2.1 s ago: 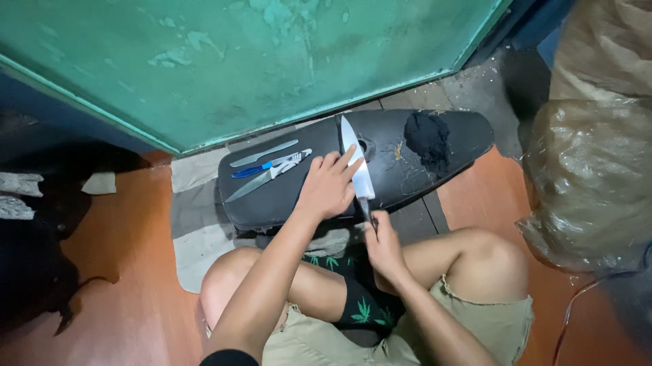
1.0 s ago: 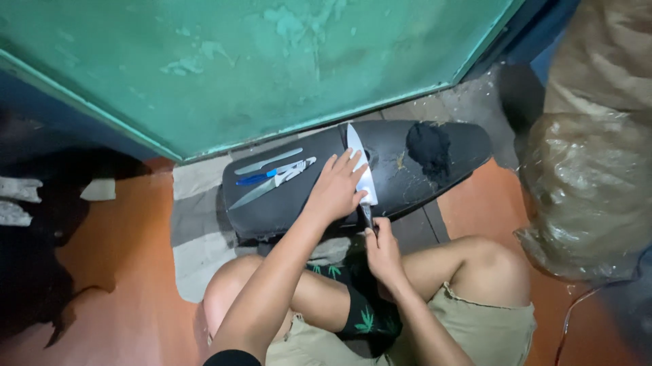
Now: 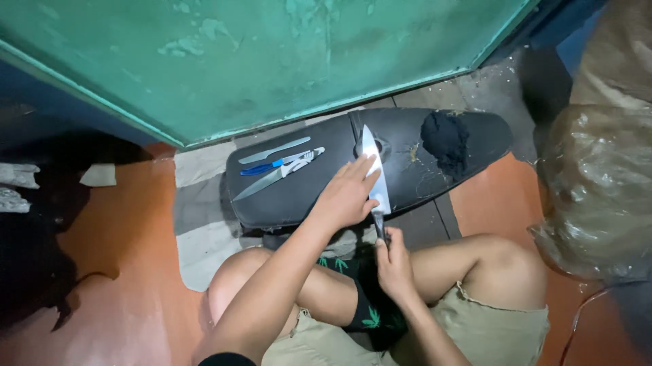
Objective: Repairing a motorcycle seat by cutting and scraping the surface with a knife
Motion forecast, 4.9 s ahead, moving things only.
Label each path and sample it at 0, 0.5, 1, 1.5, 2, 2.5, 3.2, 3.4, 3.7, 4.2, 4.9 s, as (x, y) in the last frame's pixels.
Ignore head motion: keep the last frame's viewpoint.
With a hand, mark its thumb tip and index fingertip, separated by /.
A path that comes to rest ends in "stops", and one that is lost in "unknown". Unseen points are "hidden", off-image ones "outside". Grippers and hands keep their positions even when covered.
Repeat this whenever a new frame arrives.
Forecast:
large chef's knife with dark handle: (376, 183) (383, 182) (380, 177) (376, 157) (377, 151) (377, 153) (377, 153) (375, 143) (373, 142) (379, 167) (379, 176)
left hand: (377, 205)/(379, 171) (383, 208)/(384, 169) (380, 200)/(381, 163) (376, 179)/(375, 143) (380, 176)/(374, 137) (380, 176)/(374, 141) (381, 177)/(375, 145) (378, 167)/(373, 137) (372, 161)/(370, 137) (379, 182)/(371, 144) (379, 194)/(374, 152)
right hand: (381, 241)/(382, 232) (388, 240)/(387, 232) (385, 233)/(386, 225) (382, 210)/(381, 205) (385, 202)/(382, 198) (385, 205)/(383, 200) (385, 205)/(384, 201) (387, 193)/(382, 193) (382, 193)/(379, 192) (388, 220)/(388, 214) (387, 230)/(385, 228)

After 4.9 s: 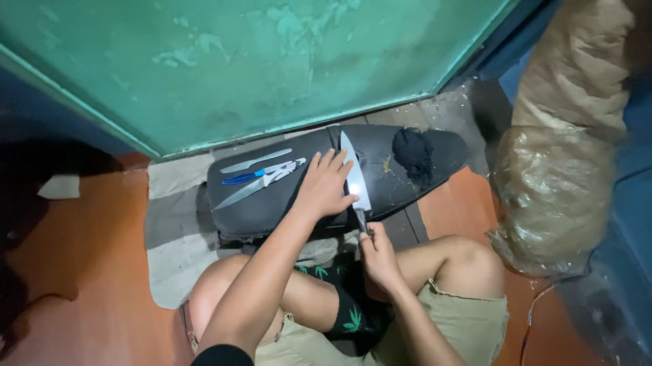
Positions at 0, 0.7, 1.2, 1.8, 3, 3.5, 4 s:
large chef's knife with dark handle: (357, 183) (360, 200) (357, 198) (354, 186) (345, 176) (341, 164) (342, 163)
left hand: (357, 199)/(352, 161) (362, 217)/(357, 176) (359, 217)/(352, 177) (353, 204)/(347, 167) (347, 193)/(337, 156) (347, 186)/(335, 143) (345, 185)/(337, 146)
right hand: (365, 234)/(363, 232) (369, 253)/(368, 248) (365, 251)/(365, 246) (360, 238)/(360, 234) (353, 229)/(352, 224) (351, 215)/(348, 211) (350, 214)/(348, 212)

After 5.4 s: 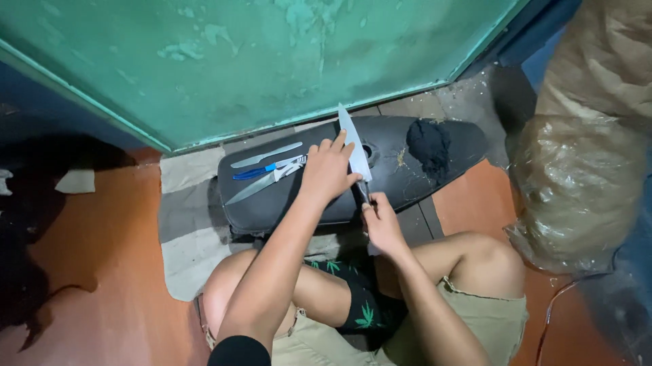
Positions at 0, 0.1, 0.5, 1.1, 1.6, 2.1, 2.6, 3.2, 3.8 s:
large chef's knife with dark handle: (357, 157) (357, 158) (361, 163) (360, 169) (365, 177) (369, 182) (371, 190) (368, 195) (372, 200)
left hand: (359, 178)/(352, 145) (360, 181)/(352, 147) (366, 187)/(356, 151) (364, 192)/(356, 158) (366, 202)/(359, 167) (369, 207)/(362, 172) (372, 215)/(365, 179) (367, 220)/(361, 182) (371, 227)/(365, 188)
right hand: (367, 204)/(364, 203) (366, 207)/(364, 206) (372, 212)/(369, 210) (368, 219)/(366, 215) (369, 229)/(369, 224) (372, 232)/(373, 230) (376, 241)/(376, 236) (374, 248)/(374, 244) (377, 259)/(376, 253)

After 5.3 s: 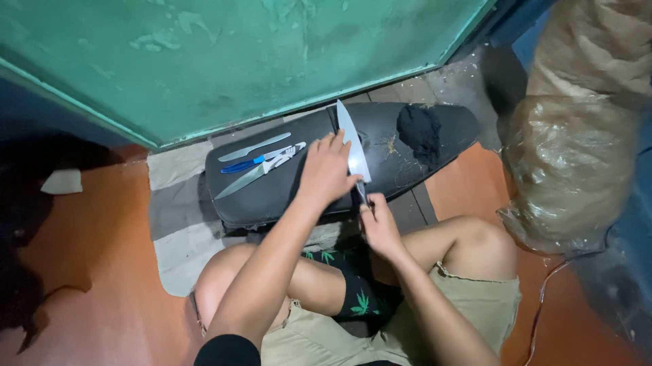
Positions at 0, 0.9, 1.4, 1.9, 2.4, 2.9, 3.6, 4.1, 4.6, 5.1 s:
large chef's knife with dark handle: (356, 156) (353, 144) (351, 143) (351, 145) (349, 142) (346, 135) (351, 152) (353, 148) (351, 147) (352, 161)
left hand: (360, 179)/(348, 143) (355, 166)/(346, 133) (353, 165)/(344, 132) (354, 166)/(343, 133) (350, 162)/(341, 133) (352, 168)/(347, 147) (356, 187)/(351, 160) (359, 182)/(354, 157) (357, 181)/(351, 154) (359, 196)/(352, 173)
right hand: (363, 207)/(361, 204) (361, 194)/(359, 193) (360, 193)/(359, 190) (361, 192)/(359, 191) (359, 189)/(357, 188) (360, 182)/(358, 183) (363, 203)/(363, 202) (367, 200)/(366, 198) (367, 195)/(366, 193) (370, 213)/(368, 209)

